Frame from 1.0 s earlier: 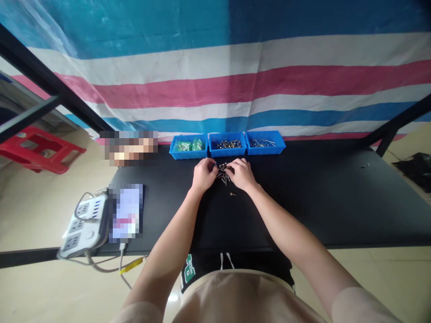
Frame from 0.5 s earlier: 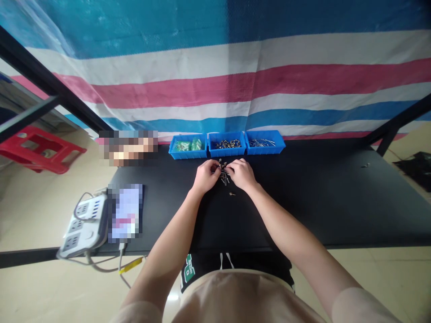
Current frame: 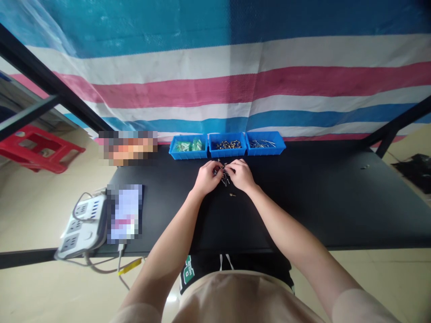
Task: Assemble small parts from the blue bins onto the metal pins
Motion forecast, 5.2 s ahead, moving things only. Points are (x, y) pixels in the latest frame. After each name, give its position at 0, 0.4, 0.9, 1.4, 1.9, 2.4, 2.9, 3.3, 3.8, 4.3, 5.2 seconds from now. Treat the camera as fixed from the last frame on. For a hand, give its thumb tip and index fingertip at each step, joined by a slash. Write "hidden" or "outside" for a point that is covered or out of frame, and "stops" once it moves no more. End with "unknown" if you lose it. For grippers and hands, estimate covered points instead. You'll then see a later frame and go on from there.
short metal pin: hidden hidden (225, 167) (224, 168) (228, 148) (218, 139) hidden hidden hidden hidden hidden
right hand: (226, 167)/(224, 168) (228, 165)/(226, 168) (227, 162)/(227, 167) (226, 167)/(225, 168) (230, 147)/(228, 151) (221, 139)/(219, 140) (221, 145)/(219, 147) (222, 170)/(224, 161) (225, 169)/(226, 169) (226, 168)/(225, 169) (223, 165)/(223, 163)

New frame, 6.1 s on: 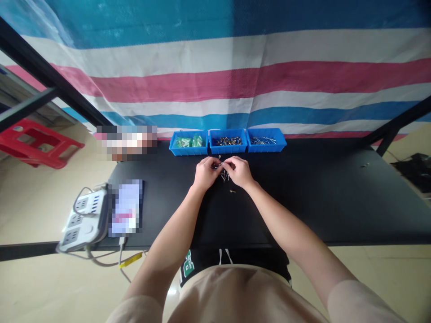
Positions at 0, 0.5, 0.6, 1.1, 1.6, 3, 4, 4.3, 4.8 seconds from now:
small brass-tipped pin: (232, 190) (232, 190) (232, 190) (232, 190) (232, 190) (232, 190) (233, 187) (233, 181) hidden
short metal pin: (221, 163) (232, 143) (229, 139) hidden hidden hidden hidden hidden hidden
left hand: (222, 164)/(219, 165) (219, 161)/(218, 157) (219, 161)/(218, 158) (217, 159)/(216, 160) (217, 160)/(217, 162) (220, 168)/(222, 168) (234, 194)/(236, 187) (233, 191)/(236, 192) (224, 164)/(224, 162)
right hand: (223, 163)/(223, 166) (233, 143)/(231, 147) (231, 138)/(227, 141) (217, 138)/(217, 139) (218, 136)/(217, 141) (224, 167)/(222, 166) (235, 154)/(231, 158) (238, 152)/(233, 160) (233, 154)/(227, 156)

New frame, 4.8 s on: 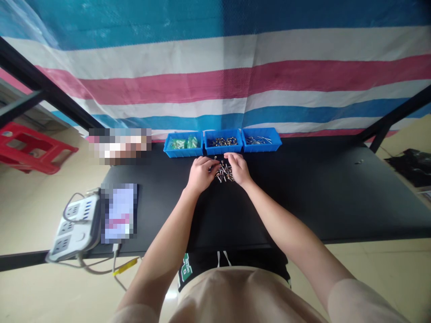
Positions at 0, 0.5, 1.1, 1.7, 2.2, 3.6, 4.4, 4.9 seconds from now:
short metal pin: hidden hidden hidden (218, 167) (226, 144) hidden hidden hidden
left hand: (220, 165)/(219, 163) (217, 165)/(219, 162) (217, 164)/(219, 162) (217, 166)/(217, 169) (209, 158)/(207, 162) (208, 161)/(209, 160) (210, 163)/(211, 161) (215, 164)/(215, 157)
right hand: (229, 155)/(223, 157) (221, 164)/(220, 167) (221, 162)/(219, 166) (220, 164)/(219, 168) (228, 144)/(225, 148) (221, 160)/(220, 155) (223, 163)/(223, 165) (222, 159)/(223, 162)

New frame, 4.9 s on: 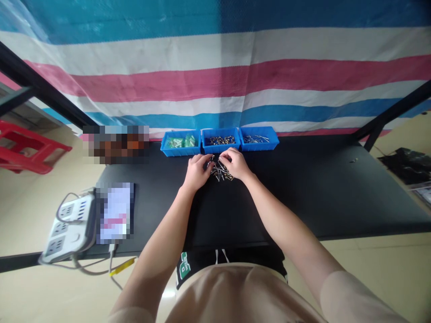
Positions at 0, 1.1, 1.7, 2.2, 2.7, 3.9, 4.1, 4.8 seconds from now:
short metal pin: hidden hidden (215, 161) (215, 160) (223, 145) hidden hidden hidden
right hand: (219, 157)/(221, 161) (215, 160)/(218, 164) (215, 160)/(217, 162) (216, 159)/(217, 163) (223, 144)/(222, 149) (211, 135)/(211, 134) (214, 134)/(213, 134) (220, 153)/(220, 157)

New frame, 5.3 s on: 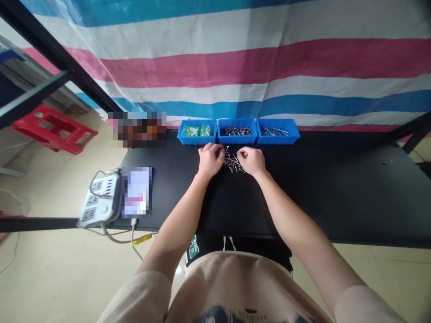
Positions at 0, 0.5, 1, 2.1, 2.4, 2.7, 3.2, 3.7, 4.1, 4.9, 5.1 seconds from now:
long silver pin: hidden hidden hidden hidden hidden hidden (229, 151) (233, 143) (267, 130) hidden hidden
left hand: (223, 150)/(224, 149) (227, 156)/(229, 151) (227, 159)/(230, 154) (231, 157)/(232, 151) (235, 160)/(237, 152) (236, 158)/(234, 153) (230, 152)/(228, 153) (230, 151)/(227, 147) (230, 152)/(228, 148) (229, 153)/(228, 154) (229, 156)/(229, 154)
right hand: (239, 153)/(238, 155) (230, 159)/(231, 155) (233, 157)/(232, 154) (233, 152)/(233, 154) (232, 153)/(233, 151) (233, 152)/(234, 148) (231, 153)/(229, 153) (237, 148)/(237, 151) (265, 131)/(263, 137) (236, 154)/(237, 146) (232, 159)/(233, 153)

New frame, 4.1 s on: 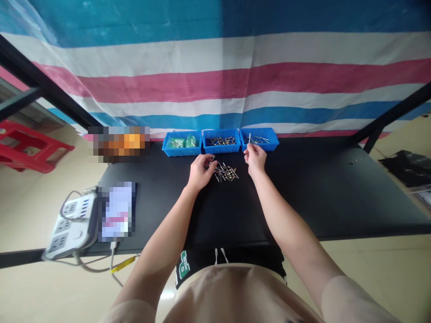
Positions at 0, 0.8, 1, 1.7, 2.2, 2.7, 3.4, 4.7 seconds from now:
left hand: (216, 162)/(214, 158) (215, 164)/(215, 164) (216, 166)/(215, 164) (220, 167)/(220, 168) (217, 164)/(219, 160) (215, 161)/(216, 163) (207, 157)/(209, 160) (210, 159)/(210, 153)
right hand: (247, 140)/(247, 146) (222, 163)/(223, 156) (219, 169)/(220, 162) (223, 166)/(222, 168) (220, 162)/(220, 164) (217, 165)/(215, 164) (220, 164)/(217, 164) (223, 157)/(224, 162)

